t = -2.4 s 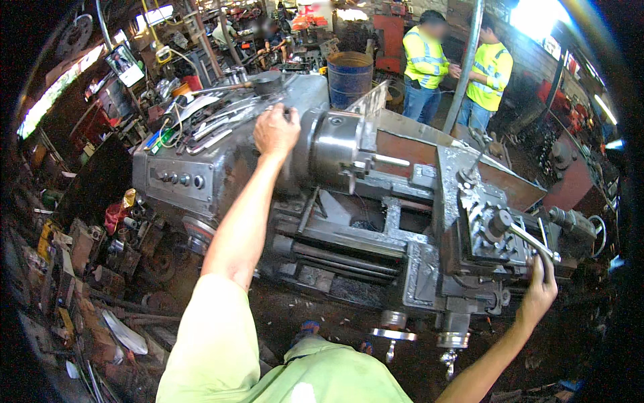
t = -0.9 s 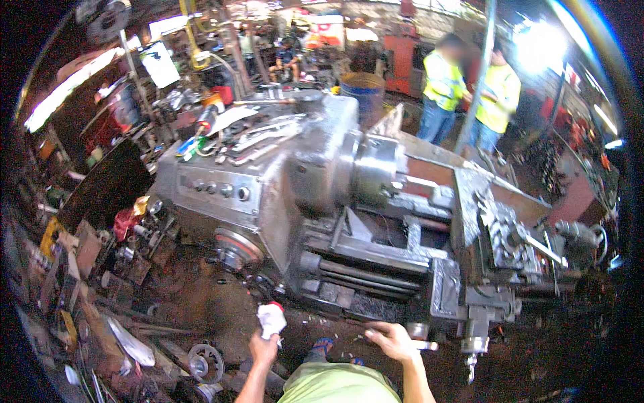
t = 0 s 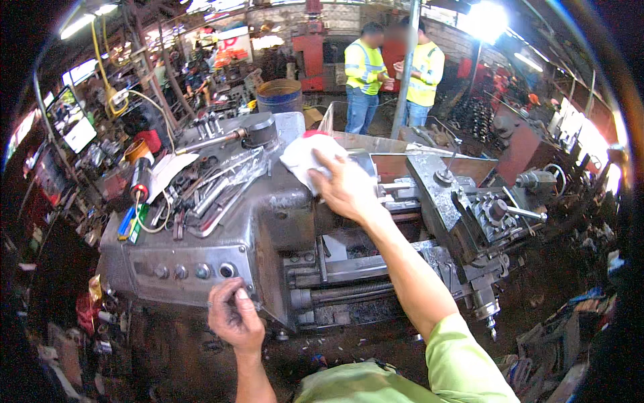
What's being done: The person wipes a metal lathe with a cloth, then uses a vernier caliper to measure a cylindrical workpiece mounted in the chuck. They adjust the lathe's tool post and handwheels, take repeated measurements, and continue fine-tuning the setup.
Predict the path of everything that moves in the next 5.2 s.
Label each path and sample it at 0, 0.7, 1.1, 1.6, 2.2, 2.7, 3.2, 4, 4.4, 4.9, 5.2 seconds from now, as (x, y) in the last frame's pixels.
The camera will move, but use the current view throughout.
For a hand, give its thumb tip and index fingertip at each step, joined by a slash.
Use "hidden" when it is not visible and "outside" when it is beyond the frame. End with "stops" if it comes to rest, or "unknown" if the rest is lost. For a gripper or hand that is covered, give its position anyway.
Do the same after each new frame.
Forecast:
white and red cloth: (306, 156) (283, 113) (303, 112) (330, 252) (416, 357) (340, 371) (247, 381) (231, 335) (232, 337) (241, 340) (241, 340)
left hand: (239, 294)/(238, 285) (254, 294)/(249, 288) (248, 293)/(244, 288) (244, 292)/(241, 283) (407, 360)/(399, 330) (333, 372)/(320, 371) (239, 375)/(233, 378) (227, 329)/(216, 324) (227, 334)/(219, 325) (342, 306)/(337, 297) (284, 153)/(274, 155)
right hand: (316, 175)/(320, 152) (290, 119)/(289, 114) (301, 127)/(306, 128) (347, 256)/(340, 238) (404, 349)/(405, 335) (475, 276)/(472, 267) (504, 200)/(506, 195) (508, 199)/(509, 209) stops

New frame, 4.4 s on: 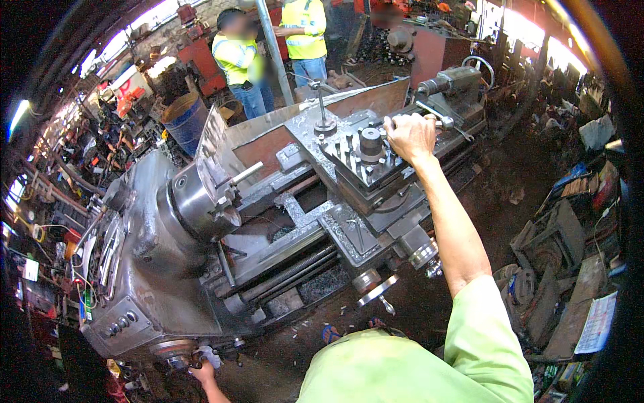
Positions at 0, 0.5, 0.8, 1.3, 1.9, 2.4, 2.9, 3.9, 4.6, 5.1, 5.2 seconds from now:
left hand: (204, 357)/(196, 352) (239, 310)/(234, 302) (131, 209)/(131, 212) (139, 206)/(130, 209) (140, 207)/(130, 209) (139, 206)/(130, 209) (140, 208)/(132, 211) (138, 212)/(131, 217) (138, 208)/(129, 211) stops

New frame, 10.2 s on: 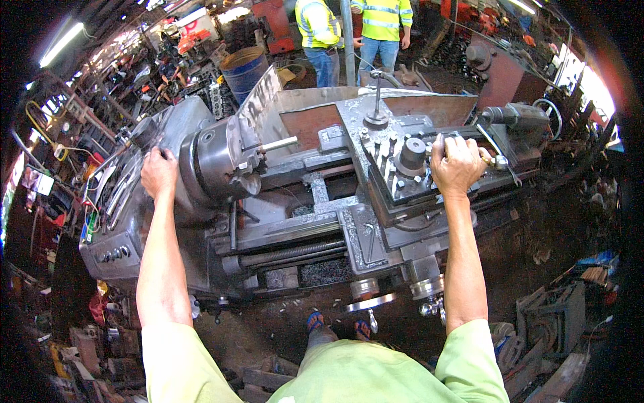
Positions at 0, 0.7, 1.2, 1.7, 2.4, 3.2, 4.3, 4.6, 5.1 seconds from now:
small metal bushing: (164, 154) (298, 186) hidden hidden hidden hidden hidden hidden hidden
large chrome carriage handwheel: (370, 301) (370, 301) (370, 301) (370, 301) (364, 300) (369, 300) (364, 303) (363, 306) (367, 316)
left hand: (164, 149)/(157, 151) (307, 190)/(274, 157) (334, 184)/(326, 164) (356, 329)/(349, 325) (368, 314)/(362, 314) (356, 313)/(333, 308) (349, 311)/(327, 310) (350, 314)/(329, 316) (380, 311)/(370, 320)
right hand: (440, 137)/(446, 149) (444, 137)/(451, 151) (447, 138)/(453, 151) (438, 141)/(447, 152) (430, 166)/(436, 143) (468, 162)/(473, 152) (463, 163)/(469, 153) (459, 168)/(466, 150) (463, 167)/(473, 150)

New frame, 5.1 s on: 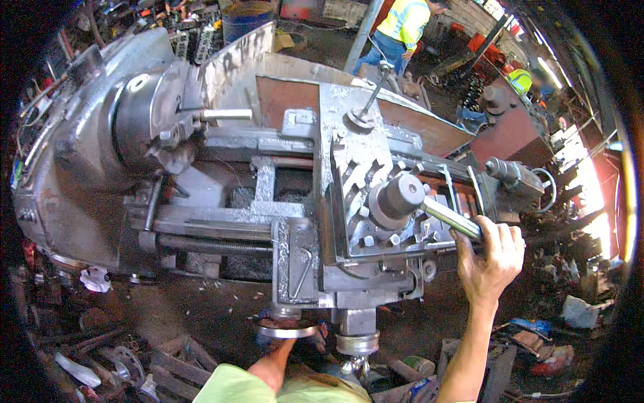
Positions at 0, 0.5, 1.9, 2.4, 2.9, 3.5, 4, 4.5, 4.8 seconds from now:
left hand: (301, 327)/(289, 333) (275, 326)/(268, 329) (303, 343)/(300, 346) (309, 342)/(306, 347) (316, 341)/(312, 345) (301, 343)/(300, 346) (319, 336)/(315, 342) (311, 330)/(310, 333) (267, 340)/(264, 340)

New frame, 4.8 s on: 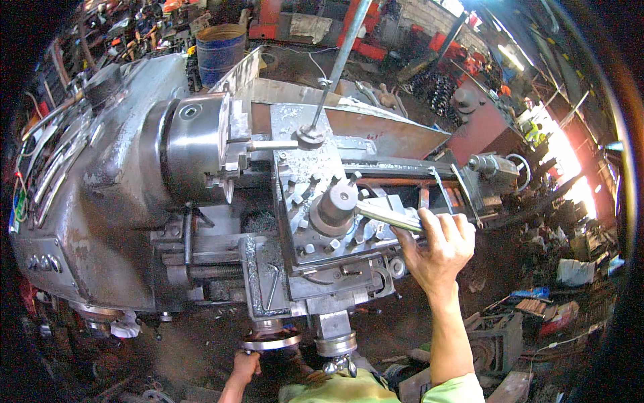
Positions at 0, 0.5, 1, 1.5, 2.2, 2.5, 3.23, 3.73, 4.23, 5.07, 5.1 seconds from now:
vernier caliper: (440, 188) (440, 188) (440, 188) (440, 188) (433, 184) (425, 180) (454, 167) (372, 362) (303, 363) (150, 322) (146, 317)
small metal bushing: hidden hidden hidden hidden hidden hidden hidden outside (257, 349) hidden hidden
chrome cross-slide crank: (339, 367) (339, 367) (339, 367) (339, 367) (313, 362) (308, 364) (314, 367) (309, 359) (309, 359) hidden hidden
lathe carriage with lever-topped tool post: (335, 207) (342, 211) (350, 219) (350, 219) (350, 219) (350, 219) (285, 216) (281, 194) stops
left hand: (262, 354)/(259, 354) (265, 339)/(256, 333) (258, 388)/(245, 389) (299, 388)/(295, 386) (319, 364)/(314, 360) (284, 376)/(273, 376) (319, 377)/(307, 377) (303, 390)/(301, 387) (264, 364)/(272, 361) (157, 323)/(163, 327) (153, 322)/(160, 326)
right hand: (402, 228)/(425, 214) (392, 232)/(412, 218) (423, 267)/(430, 248) (433, 240)/(438, 232) (431, 199)/(436, 194) (425, 192)/(425, 190) (443, 183)/(438, 170) (379, 363)/(368, 339) (308, 362)/(303, 344) (175, 328)/(180, 311) (171, 325)/(177, 307)

